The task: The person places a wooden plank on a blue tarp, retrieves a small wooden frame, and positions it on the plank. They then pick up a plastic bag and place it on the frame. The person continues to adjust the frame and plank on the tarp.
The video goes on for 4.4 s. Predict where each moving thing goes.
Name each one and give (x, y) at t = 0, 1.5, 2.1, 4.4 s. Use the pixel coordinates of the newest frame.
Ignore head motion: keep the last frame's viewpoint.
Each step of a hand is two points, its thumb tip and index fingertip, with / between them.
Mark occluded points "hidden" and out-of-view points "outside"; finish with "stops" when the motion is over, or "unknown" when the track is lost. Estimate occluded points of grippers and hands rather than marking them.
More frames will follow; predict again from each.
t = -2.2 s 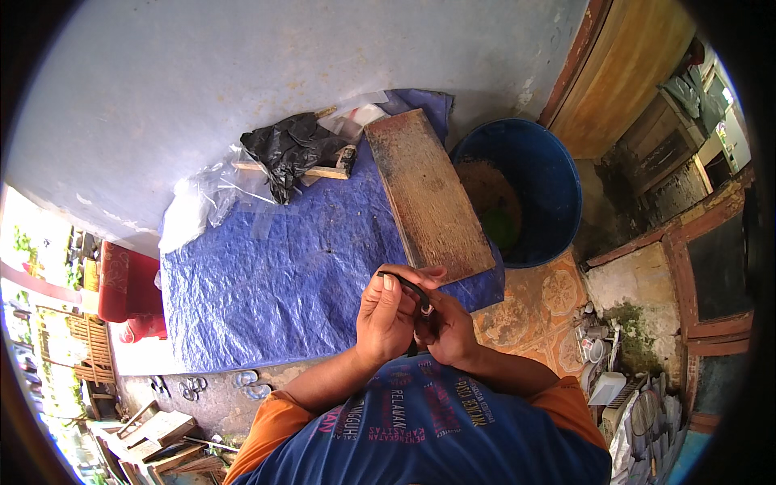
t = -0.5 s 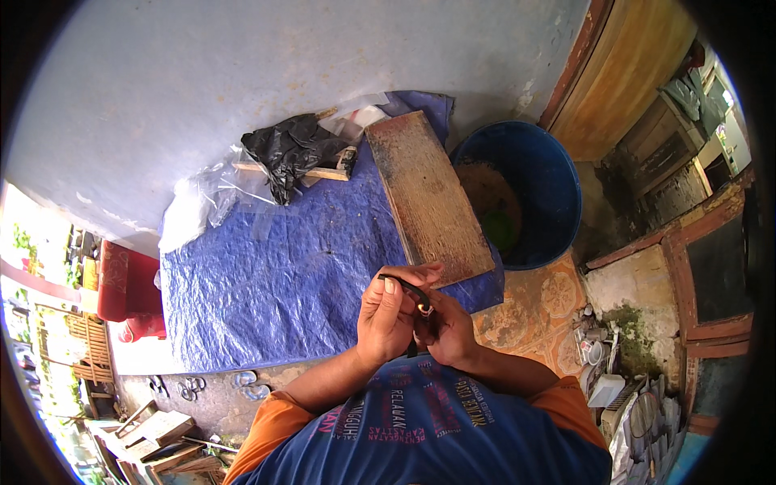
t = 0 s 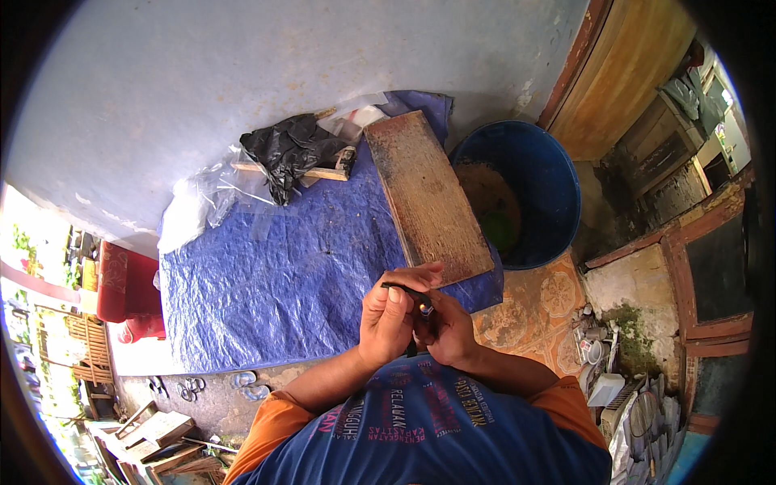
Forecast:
short black rubber hose piece: (409, 291) (311, 338) (337, 321) hidden
orange lighter: (427, 315) (370, 229) (359, 178) (359, 178)
left hand: (396, 293)/(422, 288) (292, 334)/(304, 325) (323, 313)/(330, 306) (327, 303)/(312, 290)
right hand: (434, 292)/(409, 292) (372, 217)/(370, 218) (361, 303)/(343, 287) (567, 338)/(564, 338)

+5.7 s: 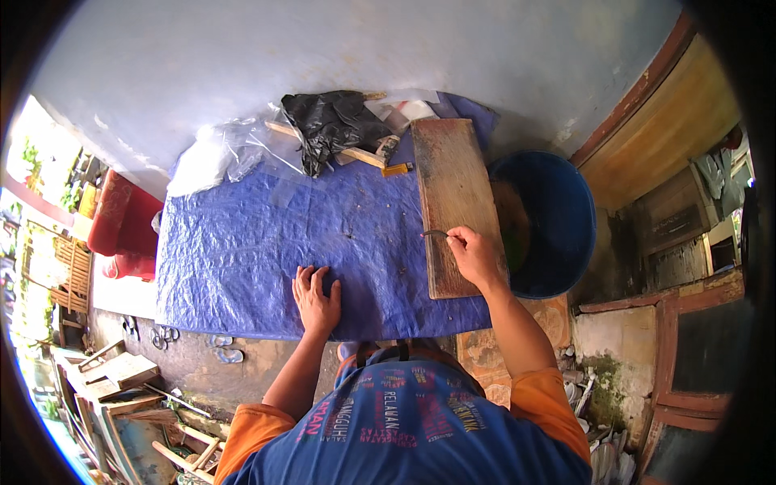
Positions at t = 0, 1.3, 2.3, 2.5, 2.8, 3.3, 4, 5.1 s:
black plastic bag: (332, 125) (332, 125) (332, 125) (332, 125) (332, 125) (332, 125) (336, 110) (377, 95)
left hand: (336, 283)/(324, 268) (291, 356)/(269, 340) (302, 403)/(297, 399) (300, 406)/(296, 401) (290, 404)/(288, 399) (273, 406)/(271, 400) (302, 435)/(302, 432) (313, 449)/(313, 447)
right hand: (451, 238)/(452, 235) (409, 350)/(405, 340) (302, 352)/(299, 345) (268, 365)/(265, 357) (166, 394)/(146, 390) (207, 275)/(203, 261) (341, 135)/(352, 109) (221, 259)/(219, 243)

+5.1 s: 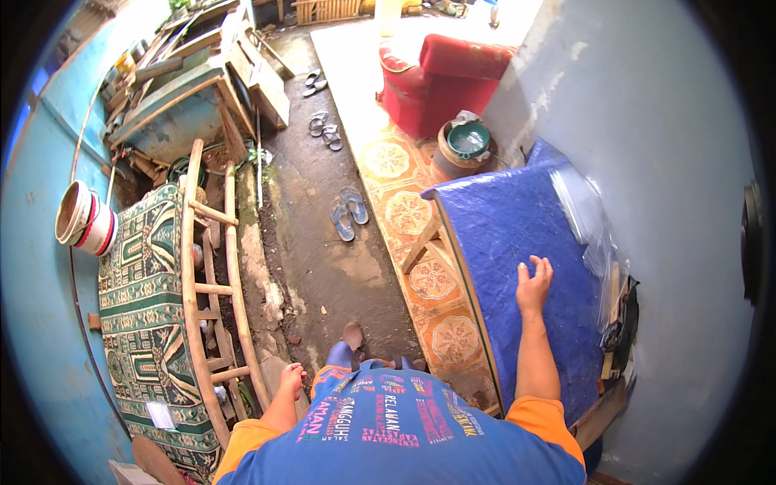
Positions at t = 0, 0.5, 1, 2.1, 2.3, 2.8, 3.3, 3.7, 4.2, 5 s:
left hand: (301, 367)/(301, 364) (278, 366)/(278, 365) (269, 333)/(273, 334) (234, 193)/(237, 198) (236, 193)/(237, 194) (250, 181)/(253, 180) (253, 143)/(255, 144) (249, 126)/(250, 127) (241, 124)/(242, 125) (283, 81)/(282, 84)
right hand: (524, 267)/(534, 259) (416, 246)/(422, 231) (376, 240)/(382, 242) (337, 146)/(341, 151) (327, 134)/(332, 139) (355, 128)/(359, 133) (334, 99)/(336, 103) (330, 75)/(333, 78) (279, 53)/(283, 57) (246, 36)/(253, 39)

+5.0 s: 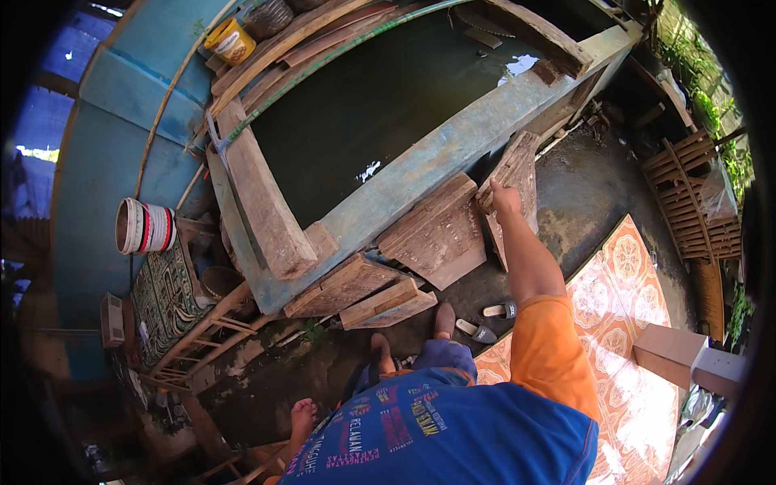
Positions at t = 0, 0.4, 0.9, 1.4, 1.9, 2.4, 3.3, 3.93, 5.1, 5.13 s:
weathered wooden board with end batten: (513, 189) (515, 201) (549, 262) (491, 350) (480, 359) (422, 358) (344, 397) (296, 420) (280, 467) (279, 467)
speckled wooden board with end batten: (436, 233) (436, 233) (436, 233) (436, 233) (436, 233) (436, 233) (498, 291) (471, 350) (286, 348) (279, 350)
left hand: (310, 402)/(310, 399) (322, 406)/(322, 403) (346, 348)/(345, 342) (455, 372)/(467, 323) (436, 386)/(446, 350) (385, 405)/(382, 367) (330, 433)/(313, 413) (300, 451)/(286, 441) (283, 483)/outside (281, 483)/outside
right hand: (491, 180)/(505, 191) (504, 200)/(504, 205) (567, 287)/(576, 281) (507, 382)/(528, 357) (479, 369)/(491, 342) (432, 212)/(439, 227) (536, 268)/(526, 265) (475, 354)/(482, 334) (293, 377)/(301, 370) (285, 376)/(293, 370)

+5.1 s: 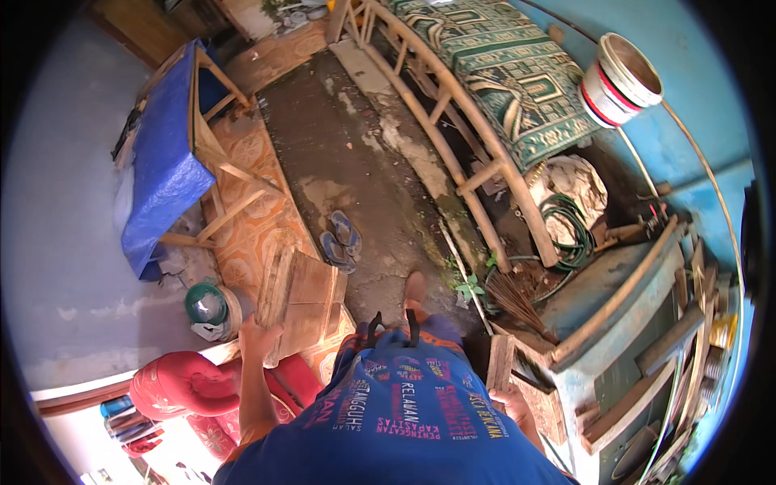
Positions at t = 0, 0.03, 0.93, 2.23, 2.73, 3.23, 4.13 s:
weathered wooden board with end batten: (299, 303) (298, 297) (222, 230) (225, 186) (197, 79) (197, 79) hidden
speckled wooden board with end batten: (521, 388) (521, 382) (396, 174) (316, 34) (302, 22) (294, 20) (209, 39)
left hand: (282, 328)/(264, 315) (278, 321)/(261, 309) (228, 246)/(233, 251) (210, 197)/(214, 196) (273, 81)/(285, 94) (301, 25)/(300, 34) (166, 38)/(176, 41)
right hand: (490, 395)/(489, 388) (492, 387)/(490, 380) (449, 188)/(458, 190) (351, 45)/(357, 50) (314, 43)/(333, 51) (300, 38)/(317, 48) (279, 41)/(271, 52)

